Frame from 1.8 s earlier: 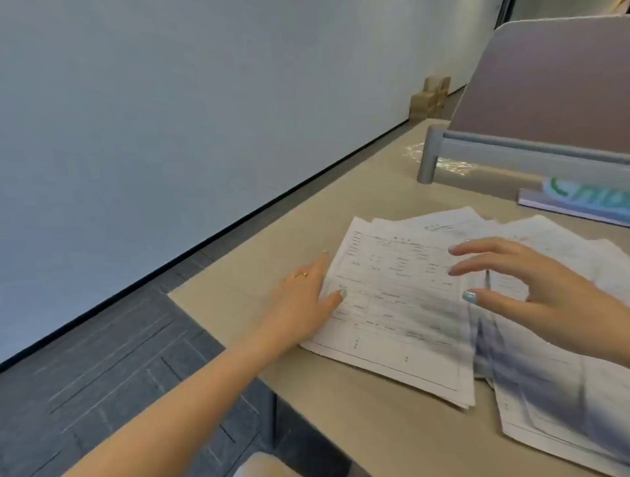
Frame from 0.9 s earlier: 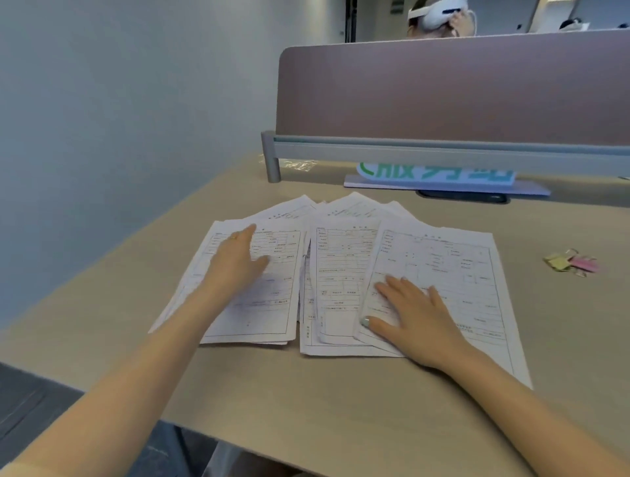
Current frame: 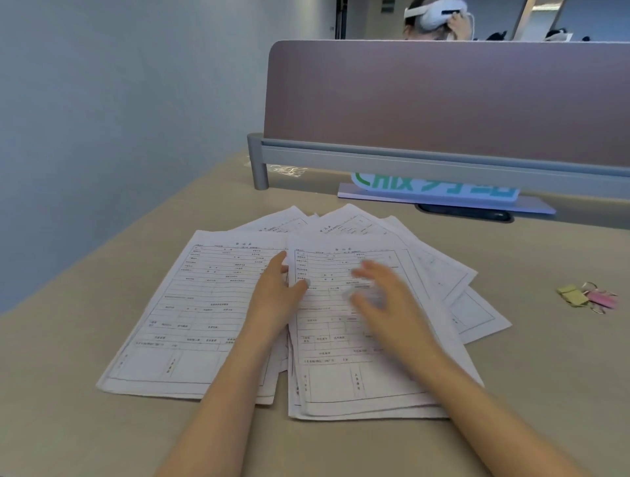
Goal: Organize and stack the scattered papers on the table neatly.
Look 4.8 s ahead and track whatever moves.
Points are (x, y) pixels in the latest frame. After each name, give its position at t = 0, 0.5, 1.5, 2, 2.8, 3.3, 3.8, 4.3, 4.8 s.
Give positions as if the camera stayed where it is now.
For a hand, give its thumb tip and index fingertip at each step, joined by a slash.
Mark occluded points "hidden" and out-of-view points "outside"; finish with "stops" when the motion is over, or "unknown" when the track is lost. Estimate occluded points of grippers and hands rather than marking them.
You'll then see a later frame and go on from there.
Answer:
stack of printed paper forms: (305, 315) (306, 316) (324, 311) (345, 278) (311, 304) (328, 214) (354, 159) (350, 174) (345, 180)
left hand: (308, 272)/(291, 244) (317, 275)/(298, 254) (233, 294)/(237, 290) (149, 299)/(151, 292) (238, 259)/(252, 260) (280, 198)/(288, 189) (291, 98)/(299, 94) (264, 30)/(273, 27) (298, 171)/(294, 161)
right hand: (347, 290)/(347, 265) (398, 285)/(392, 285) (400, 267)/(400, 270) (427, 233)/(417, 225) (342, 248)/(362, 240) (368, 209)/(365, 201) (434, 116)/(411, 100) (452, 52)/(442, 43) (397, 149)/(399, 135)

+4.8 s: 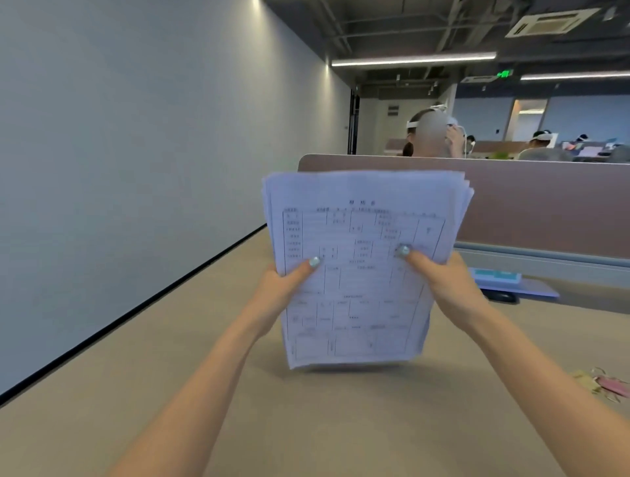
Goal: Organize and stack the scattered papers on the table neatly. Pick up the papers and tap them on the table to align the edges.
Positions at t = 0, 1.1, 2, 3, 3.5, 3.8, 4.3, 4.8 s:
stack of printed paper forms: (359, 268) (374, 273) (443, 427) outside (423, 469) (436, 392) (427, 295) (435, 306)
left hand: (324, 260)/(319, 251) (320, 226)/(332, 228) (366, 303)/(385, 317) (362, 363)/(372, 364) (359, 399)/(382, 410) (373, 304)/(389, 305) (379, 240)/(387, 242) (389, 229)/(406, 230)
right hand: (399, 246)/(401, 236) (422, 222)/(418, 224) (476, 303)/(460, 314) (483, 380)/(479, 384) (490, 474)/(449, 452) (483, 350)/(463, 336) (475, 266)/(470, 263) (505, 247)/(485, 235)

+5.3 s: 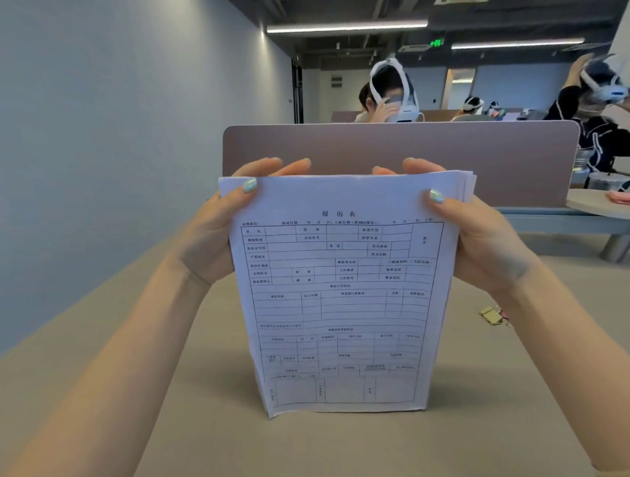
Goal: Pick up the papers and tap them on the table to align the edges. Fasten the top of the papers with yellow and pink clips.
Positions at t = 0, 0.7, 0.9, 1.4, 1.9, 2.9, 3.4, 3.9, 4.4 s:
stack of printed paper forms: (345, 293) (358, 286) (359, 253) (367, 268) (384, 357) (386, 442) (386, 443) (392, 440) (394, 448)
left hand: (265, 183)/(288, 170) (316, 215)/(318, 214) (305, 194)/(314, 192) (324, 240)/(331, 228) (322, 290)/(342, 297) (326, 327)/(335, 329) (322, 324)/(335, 336) (333, 339)/(354, 355) (341, 347)/(353, 361)
right hand: (421, 189)/(406, 164) (409, 197)/(404, 199) (425, 178)/(416, 175) (419, 227)/(407, 218) (425, 292)/(403, 292) (423, 332)/(409, 318) (430, 335)/(428, 342) (437, 327)/(437, 338) (496, 302)/(501, 290)

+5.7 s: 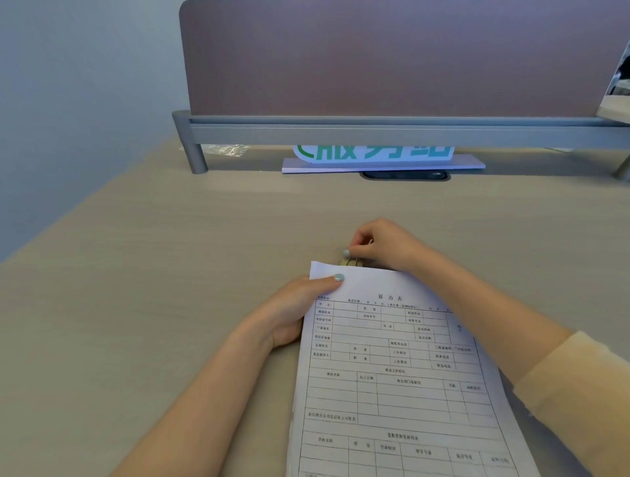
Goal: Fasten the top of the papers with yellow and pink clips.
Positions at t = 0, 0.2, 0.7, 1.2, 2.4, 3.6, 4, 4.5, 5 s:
stack of printed paper forms: (396, 372) (398, 372) (404, 370) (403, 370) (405, 372) (411, 374) (411, 374) (410, 376) (370, 371)
yellow binder clip: (351, 262) (338, 257) (342, 248) (346, 239) (340, 256) (345, 269) (344, 269) (345, 270) (316, 263)
pink binder clip: (528, 235) (528, 235) (528, 235) (528, 235) (528, 235) (528, 235) (528, 235) (528, 235) (464, 238)
left hand: (345, 280)/(357, 289) (347, 278)/(359, 287) (348, 273)/(361, 273) (345, 272)/(361, 281) (346, 276)/(360, 282) (330, 251)/(360, 276) (328, 252)/(360, 272) (327, 249)/(337, 293) (302, 244)/(292, 277)
right hand: (344, 252)/(352, 257) (335, 241)/(342, 248) (326, 258)/(329, 270) (328, 219)/(332, 234) (330, 237)/(339, 242) (331, 255)/(339, 262) (333, 241)/(331, 252) (328, 293)/(342, 290) (367, 230)/(367, 231)

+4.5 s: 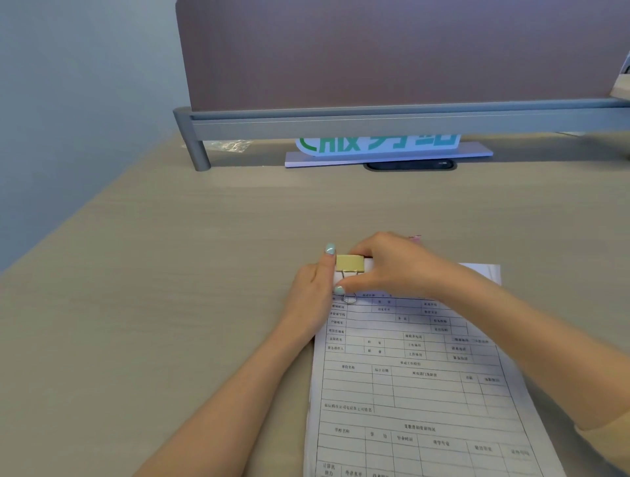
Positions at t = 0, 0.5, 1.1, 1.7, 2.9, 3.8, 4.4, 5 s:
stack of printed paper forms: (418, 369) (378, 364) (371, 364) (371, 364) (369, 362) (376, 352) (377, 351) (372, 343)
yellow binder clip: (349, 264) (321, 257) (306, 268) (306, 268) (306, 268) (306, 268) (306, 268) (261, 257)
pink binder clip: (415, 238) (408, 236) (399, 233) (407, 255) (413, 241) (409, 262) (403, 257) (348, 217)
left hand: (331, 243)/(343, 287) (306, 239)/(296, 272) (392, 251)/(387, 236) (416, 259)/(410, 263) (376, 247)/(371, 257) (385, 248)/(382, 259) (381, 244)/(382, 253) (321, 215)/(325, 225)
right hand: (333, 287)/(347, 284) (371, 222)/(371, 223) (403, 219)/(403, 223) (401, 242)/(394, 243) (408, 216)/(406, 231) (395, 237)/(406, 252) (398, 245)/(391, 258) (404, 319)/(385, 311)

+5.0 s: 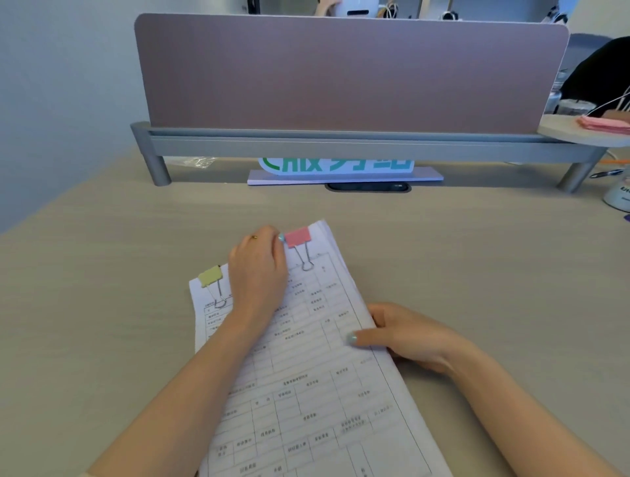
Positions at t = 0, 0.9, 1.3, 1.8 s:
stack of printed paper forms: (310, 364) (429, 237) (431, 241) (427, 243)
yellow binder clip: (210, 276) (369, 181) (374, 187) (375, 185)
pink binder clip: (297, 237) (432, 163) (431, 183) (429, 194)
left hand: (272, 235)/(276, 245) (398, 309)/(389, 272) (405, 310)/(394, 268) (415, 309)/(394, 261)
right hand: (348, 338)/(331, 330) (462, 234)/(453, 238) (459, 238)/(465, 241) (466, 231)/(494, 226)

